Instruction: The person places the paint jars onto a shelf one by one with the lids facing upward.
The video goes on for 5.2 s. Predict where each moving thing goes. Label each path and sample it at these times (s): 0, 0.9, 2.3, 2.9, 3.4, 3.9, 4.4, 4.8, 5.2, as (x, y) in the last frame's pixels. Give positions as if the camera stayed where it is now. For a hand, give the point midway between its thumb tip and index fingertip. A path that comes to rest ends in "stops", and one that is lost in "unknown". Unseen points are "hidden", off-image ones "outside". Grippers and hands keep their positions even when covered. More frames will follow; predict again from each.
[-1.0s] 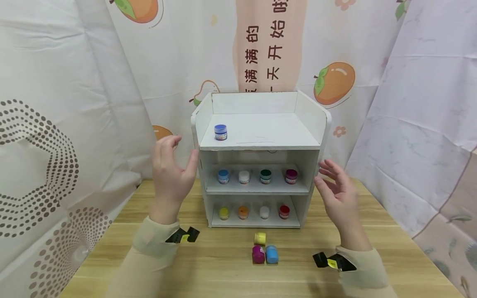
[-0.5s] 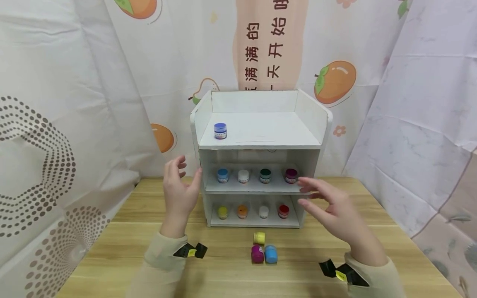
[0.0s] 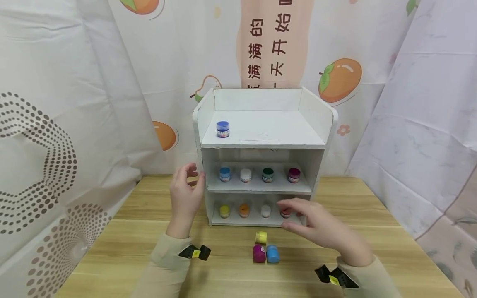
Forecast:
light blue paint jar: (273, 254) (271, 253) (278, 240) stops
right hand: (284, 218) (276, 258) (282, 245) (283, 248) (283, 242) (286, 246) (283, 243) stops

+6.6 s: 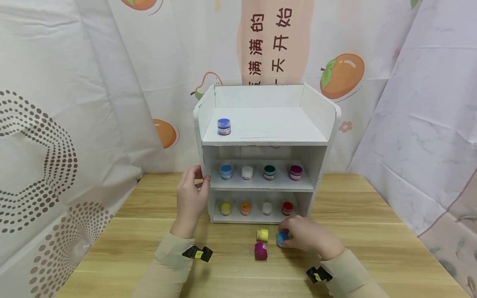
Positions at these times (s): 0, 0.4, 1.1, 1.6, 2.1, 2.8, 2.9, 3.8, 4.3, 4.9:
light blue paint jar: (282, 239) (281, 229) (275, 215) (270, 186) (261, 149) (249, 125) stops
right hand: (286, 244) (284, 232) (279, 217) (275, 189) (267, 150) (252, 122) (251, 121) (250, 120) (247, 121) (250, 117)

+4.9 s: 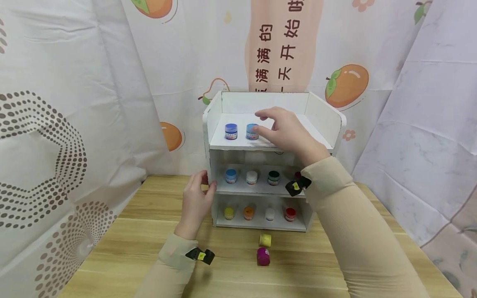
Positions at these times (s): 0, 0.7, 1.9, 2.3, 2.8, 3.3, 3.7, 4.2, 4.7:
magenta paint jar: (263, 257) (263, 257) (263, 257) (263, 256) (263, 255) (270, 246) (282, 242) (283, 250) (287, 246)
right hand: (258, 122) (273, 171) (265, 241) (266, 257) (264, 262) (271, 252) (284, 246) (285, 251) (290, 247)

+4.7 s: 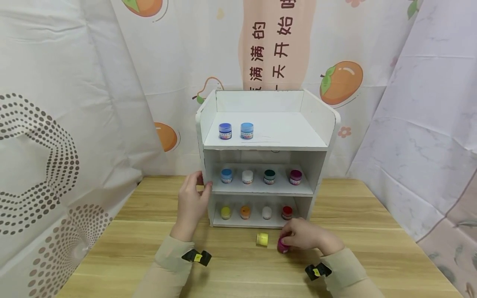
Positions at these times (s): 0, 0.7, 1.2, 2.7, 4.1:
magenta paint jar: (283, 245) (283, 244) (283, 244) (283, 242) (282, 213)
right hand: (286, 245) (288, 237) (287, 246) (287, 248) (285, 216)

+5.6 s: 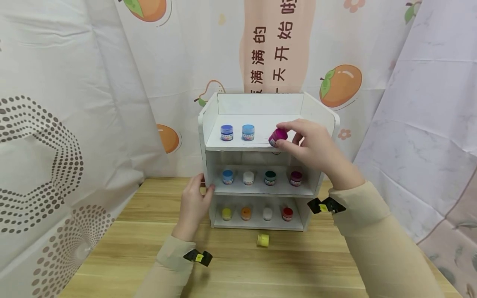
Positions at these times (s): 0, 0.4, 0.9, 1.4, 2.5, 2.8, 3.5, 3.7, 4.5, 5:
magenta paint jar: (278, 137) (276, 130) (272, 132) stops
right hand: (283, 135) (278, 128) (274, 130) (272, 130) (278, 123) (281, 134) (276, 191) (274, 201) (268, 223) (265, 234)

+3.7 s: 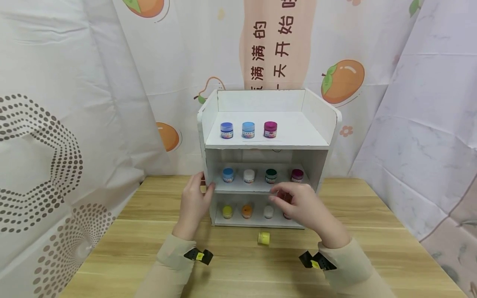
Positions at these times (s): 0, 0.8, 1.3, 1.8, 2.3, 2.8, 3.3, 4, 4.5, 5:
right hand: (274, 199) (269, 222) (266, 233) (265, 237) (266, 237) (266, 234) (266, 239) (270, 238) (275, 236) (278, 227)

